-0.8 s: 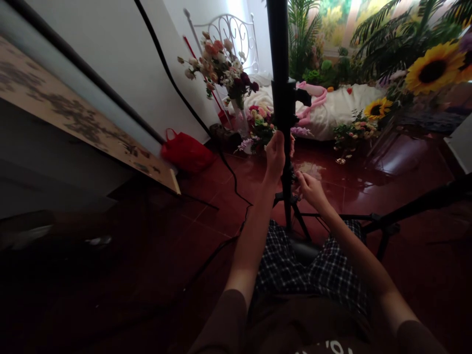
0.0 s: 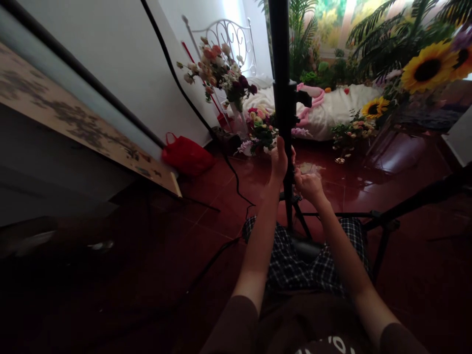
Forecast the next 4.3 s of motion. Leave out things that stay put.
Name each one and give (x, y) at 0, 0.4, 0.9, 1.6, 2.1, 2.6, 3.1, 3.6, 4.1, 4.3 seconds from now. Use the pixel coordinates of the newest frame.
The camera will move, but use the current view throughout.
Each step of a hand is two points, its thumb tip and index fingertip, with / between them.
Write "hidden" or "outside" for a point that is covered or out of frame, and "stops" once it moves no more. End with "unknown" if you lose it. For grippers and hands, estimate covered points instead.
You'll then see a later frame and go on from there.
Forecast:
black light stand: (431, 194) (431, 194) (431, 194) (431, 194) outside outside outside outside outside outside
left hand: (277, 136)/(296, 150) (275, 135)/(294, 156) (283, 160)/(289, 158) (333, 202)/(329, 194) (461, 175)/(455, 172) (459, 176)/(453, 175) (459, 176)/(455, 175) (460, 175)/(453, 174) (464, 175)/(451, 177) (464, 180)/(451, 178)
right hand: (295, 172)/(296, 187) (294, 169)/(300, 193) (295, 165)/(298, 191) (384, 212)/(375, 229) outside/(459, 180) outside/(450, 183) (471, 177)/(459, 188) outside/(462, 187) (458, 196)/(463, 194) (424, 196)/(434, 188)

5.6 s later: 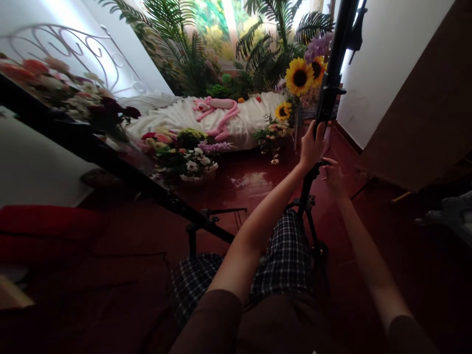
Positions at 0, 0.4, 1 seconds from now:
left hand: (322, 124)/(326, 126) (322, 125)/(326, 125) (318, 140)/(323, 146)
right hand: (327, 165)/(323, 162) (322, 155)/(326, 168) (321, 156)/(325, 168)

